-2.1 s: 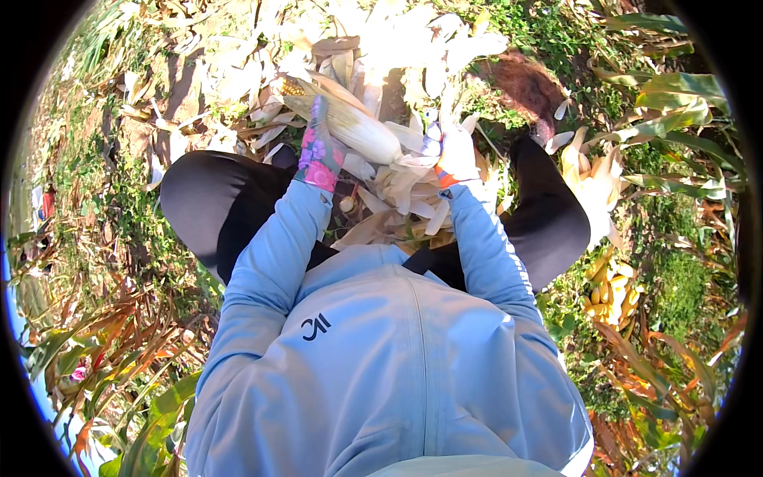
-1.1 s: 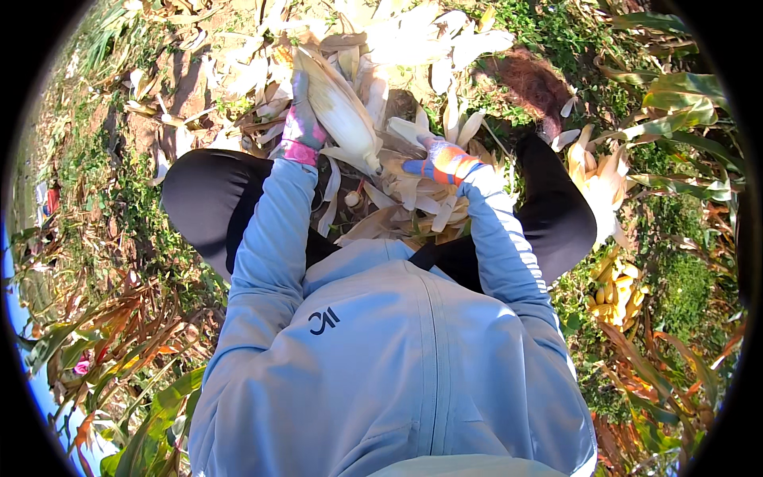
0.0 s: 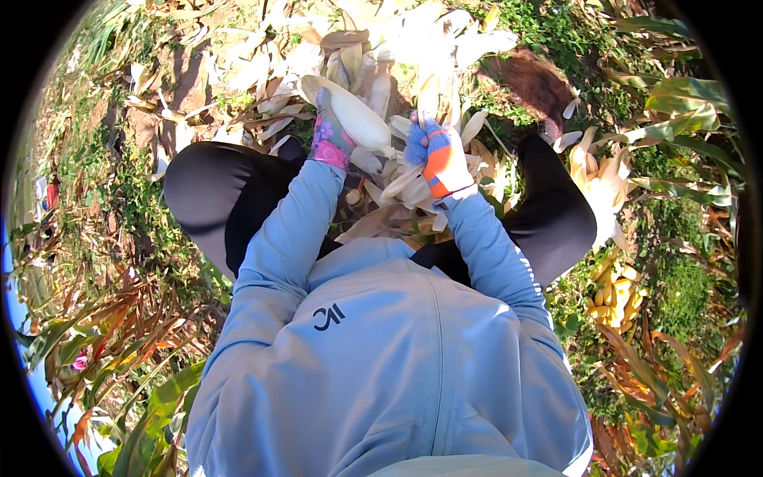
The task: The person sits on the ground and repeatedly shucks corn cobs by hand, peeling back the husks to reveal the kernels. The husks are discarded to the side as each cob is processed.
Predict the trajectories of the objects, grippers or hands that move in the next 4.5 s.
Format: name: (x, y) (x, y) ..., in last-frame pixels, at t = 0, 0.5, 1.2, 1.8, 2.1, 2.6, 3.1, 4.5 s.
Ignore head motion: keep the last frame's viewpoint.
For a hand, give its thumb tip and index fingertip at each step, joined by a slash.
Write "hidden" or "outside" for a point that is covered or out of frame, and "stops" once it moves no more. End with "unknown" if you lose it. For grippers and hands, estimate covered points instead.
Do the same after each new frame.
corn cob in pale husk: (351, 114) (340, 102) (408, 106) (375, 111) (384, 129) (391, 138) (391, 138) (393, 152)
pale outer husk strip: (428, 105) (417, 136) hidden hidden hidden hidden hidden hidden
left hand: (320, 91)/(346, 92) (299, 76)/(346, 68) (374, 96)/(372, 77) (352, 93)/(378, 94) (364, 105)/(389, 111) (377, 112)/(404, 125) (369, 111)/(392, 120) (365, 109)/(391, 119)
right hand: (422, 117)/(415, 127) (406, 178)/(417, 158) (402, 140)/(403, 127) (389, 141)/(400, 116) (416, 126)/(407, 118) (417, 132)/(414, 134) (428, 130)/(418, 122) (426, 151)/(417, 149)

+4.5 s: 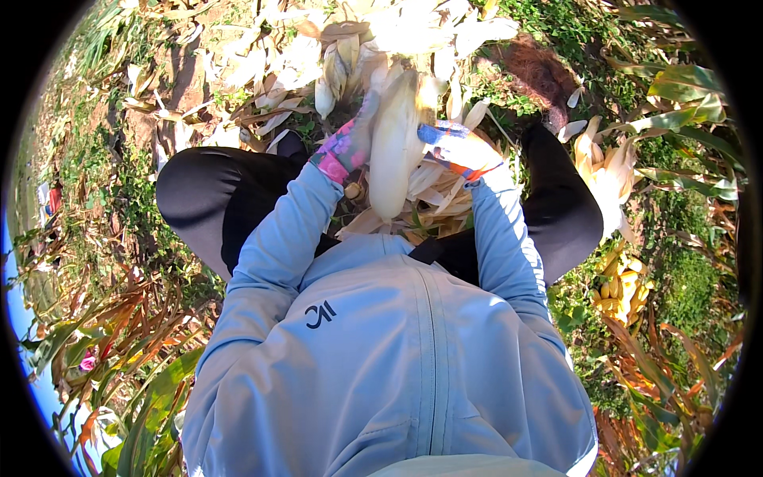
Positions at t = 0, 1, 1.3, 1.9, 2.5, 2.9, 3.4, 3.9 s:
corn cob in pale husk: (395, 143) (355, 102) (328, 73) (335, 70) (370, 101) (382, 115) (352, 101) (343, 90)
broad cream corn husk: hidden (452, 96) (453, 82) (477, 88) (480, 72) (479, 84) (528, 75) hidden
left hand: (365, 100)/(392, 110) (325, 72)/(327, 70) (331, 64)/(308, 49) (354, 73)/(324, 52) (331, 81)/(353, 83) (356, 91)/(384, 96) (333, 70)/(369, 74) (313, 67)/(370, 54)
right hand: (428, 142)/(419, 141) (483, 112)/(466, 97) (445, 115)/(434, 97) (418, 121)/(408, 110) (447, 100)/(441, 98) (445, 101)/(438, 123) (501, 106)/(495, 110) (425, 127)/(419, 119)

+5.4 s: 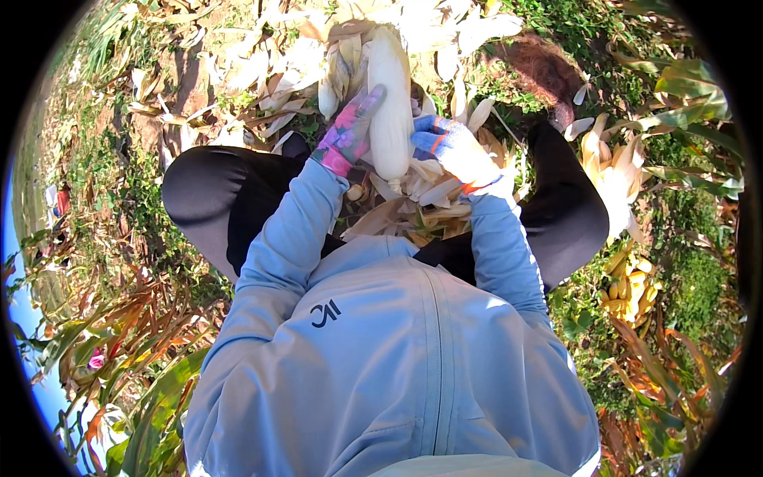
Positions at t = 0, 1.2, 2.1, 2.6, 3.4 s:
corn cob in pale husk: (390, 107) (405, 131) (397, 130) (383, 121) (383, 126)
left hand: (382, 90)/(397, 89) (410, 115)/(419, 112) (376, 91)/(399, 105) (356, 89)/(386, 101) (356, 86)/(381, 95)
right hand: (414, 144)/(412, 138) (435, 126)/(430, 125) (423, 142)/(418, 142) (405, 160)/(407, 167) (398, 156)/(403, 159)

